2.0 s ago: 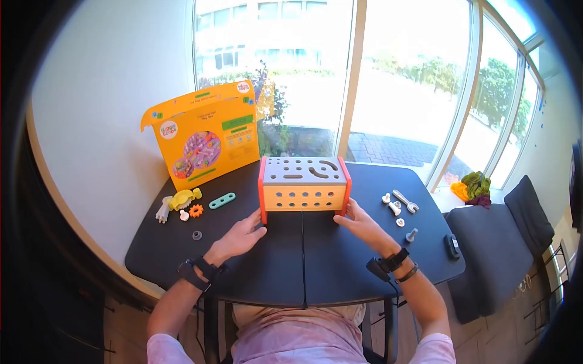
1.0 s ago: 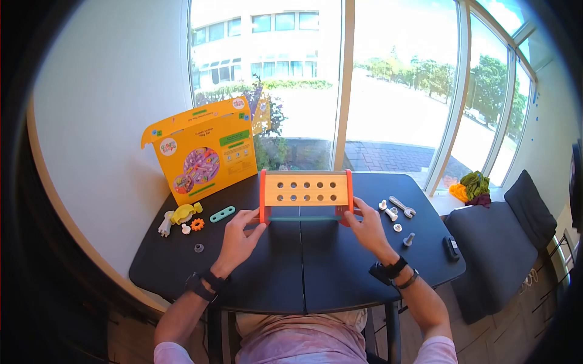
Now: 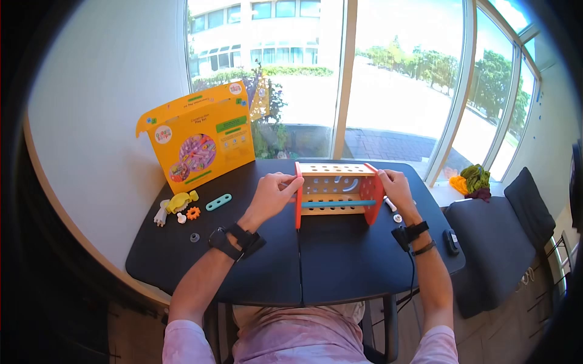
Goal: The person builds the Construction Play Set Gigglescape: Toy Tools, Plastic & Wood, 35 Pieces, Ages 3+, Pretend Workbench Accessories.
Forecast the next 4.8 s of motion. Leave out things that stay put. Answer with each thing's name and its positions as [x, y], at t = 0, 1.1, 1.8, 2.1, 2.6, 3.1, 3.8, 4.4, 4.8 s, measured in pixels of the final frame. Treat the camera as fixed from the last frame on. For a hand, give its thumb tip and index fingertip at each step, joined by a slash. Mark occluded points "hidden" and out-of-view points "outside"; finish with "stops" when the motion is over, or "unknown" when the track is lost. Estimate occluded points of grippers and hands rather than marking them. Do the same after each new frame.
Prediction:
toy wrench: [403, 197] [403, 197] [403, 197] [396, 193] [413, 211] [414, 205] [414, 191] [410, 191] [394, 205]
left hand: [302, 181]/[299, 180] [306, 192]/[305, 174] [264, 195]/[262, 171] [210, 191]/[208, 174] [183, 205]/[183, 199] [163, 206]/[165, 203] [168, 210]/[169, 205] [178, 213]/[178, 211] [186, 214]/[186, 211]
right hand: [380, 170]/[379, 179] [384, 171]/[379, 178] [409, 186]/[405, 181] [410, 206]/[400, 201] [418, 211]/[412, 207] [419, 206]/[419, 203] [418, 195]/[420, 195] [410, 198]/[413, 197] [398, 220]/[400, 214]

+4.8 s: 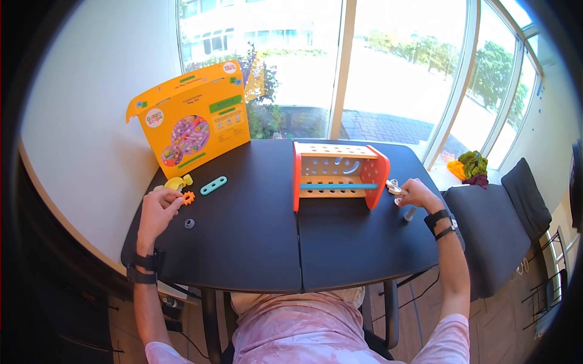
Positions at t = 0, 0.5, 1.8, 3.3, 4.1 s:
toy wrench: [396, 188] [415, 177] [300, 246] [315, 185] [314, 178]
white toy nut: [397, 201] [395, 189] [281, 235] [308, 169] hidden
left hand: [180, 200]/[179, 197] [216, 215]/[215, 209] [272, 239]/[275, 230] [207, 195]/[202, 178] [169, 194]/[168, 191]
right hand: [399, 204]/[401, 197] [398, 192]/[401, 189] [307, 256]/[303, 249] [322, 185]/[313, 186] [311, 167]/[312, 179]

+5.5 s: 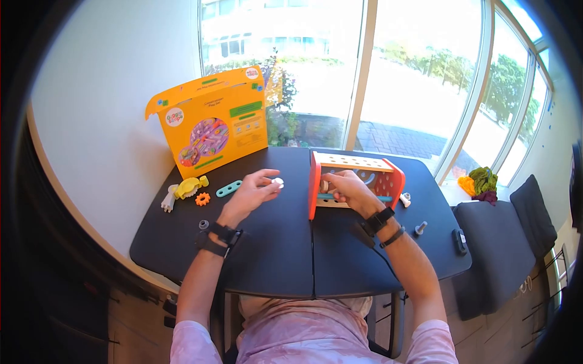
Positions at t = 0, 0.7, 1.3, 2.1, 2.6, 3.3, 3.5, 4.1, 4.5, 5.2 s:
short white toy bolt: [278, 183] [297, 179] [306, 183] stops
left hand: [279, 184]/[281, 177] [299, 175]/[298, 175] [305, 182]/[303, 184] [305, 186]/[305, 184] [302, 181]/[302, 189] [303, 186]/[304, 184] [305, 183]/[305, 184] [304, 183]/[306, 181] [305, 180]/[306, 178] [305, 179]/[304, 174]

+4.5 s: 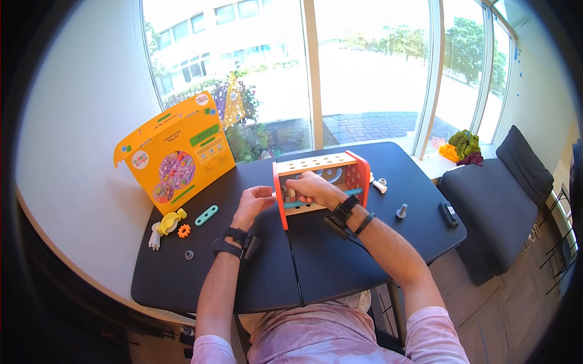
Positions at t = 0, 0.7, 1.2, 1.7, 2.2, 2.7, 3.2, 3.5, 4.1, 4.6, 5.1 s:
wooden toy toolbox with red ends: [321, 184] [321, 184] [321, 184] [321, 184] [321, 184] [321, 184] [321, 184] [304, 187] [286, 192] stops
toy wrench: [291, 192] [291, 192] [291, 192] [289, 190] [299, 193] [392, 149] [376, 165] [357, 168] [339, 171] [353, 175] [387, 156]
white toy nut: hidden hidden hidden hidden hidden [288, 195] [276, 197] [268, 198] [254, 201] stops
left hand: [273, 191]/[274, 189] [273, 190]/[272, 185] [275, 192]/[272, 188] [276, 193]/[268, 186] [266, 191]/[258, 187] [233, 207]/[226, 200] [254, 211]/[255, 193] [258, 215]/[259, 189] [242, 220]/[241, 199] [239, 221]/[226, 196] [229, 227]/[218, 204]
right hand: [286, 183]/[291, 198] [286, 183]/[291, 197] [288, 185]/[292, 197] [284, 182]/[286, 193] [301, 185]/[301, 195] [405, 159]/[399, 157] [381, 170]/[374, 172] [362, 174]/[354, 176] [343, 178]/[337, 181] [359, 183]/[351, 182] [388, 163]/[392, 167]

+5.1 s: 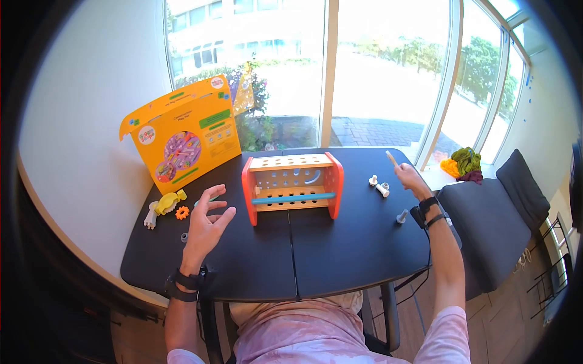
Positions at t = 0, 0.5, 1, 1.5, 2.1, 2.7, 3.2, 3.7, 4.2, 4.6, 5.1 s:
toy wrench: [394, 162] [383, 164] [401, 142] [321, 214] [372, 172] [401, 172] [406, 160] [340, 214] [303, 230] [299, 240] [293, 241]
white toy nut: [385, 186] [384, 185] [381, 157] [291, 248] [354, 191] [395, 192] stops
gray toy nut: [184, 238] [184, 238] [184, 238] [184, 238] [184, 238] [185, 237] [190, 238] [228, 237] [248, 237] [260, 233] [272, 237]
left hand: [233, 212]/[224, 187] [232, 209]/[224, 187] [241, 214]/[238, 199] [295, 255]/[296, 230] [251, 237]/[247, 218] [184, 232]/[179, 223] [190, 238]/[186, 235] [228, 242]/[226, 236] [251, 243]/[248, 229] [257, 239]/[259, 223] [265, 243]/[268, 226]
right hand: [394, 169]/[397, 173] [383, 186]/[388, 177] [383, 158]/[391, 156] [301, 243]/[312, 236] [358, 192]/[369, 184] [396, 192]/[403, 186] [404, 172]/[402, 171] [348, 219]/[338, 224] [316, 242]/[309, 240] [311, 248]/[305, 234] [304, 251]/[298, 235]

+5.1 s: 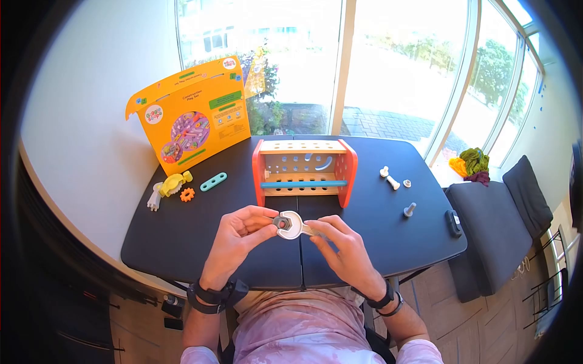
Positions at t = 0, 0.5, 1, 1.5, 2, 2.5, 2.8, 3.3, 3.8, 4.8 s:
toy wrench: [303, 228] [303, 229] [295, 244] [300, 238] [317, 222] [316, 190] [315, 173] [309, 177] [268, 227] [281, 227]
gray toy nut: [282, 223] [282, 225] [281, 226] [289, 213] [309, 198] [315, 171] [313, 158] [310, 168] [306, 178] hidden
left hand: [274, 229]/[278, 212] [270, 225]/[277, 213] [272, 218]/[273, 219] [267, 199]/[275, 204] [310, 223]/[328, 220] [308, 188]/[326, 190] [307, 171]/[323, 172] [302, 174]/[318, 175] [261, 223]/[276, 229] [274, 224]/[292, 229]
right hand: [314, 239]/[309, 222] [316, 239]/[310, 221] [304, 254]/[291, 244] [313, 240]/[292, 242] [332, 224]/[316, 227] [365, 204]/[368, 205] [408, 204]/[396, 194] [405, 210]/[396, 202] [321, 226]/[313, 204] [307, 196]/[307, 193]

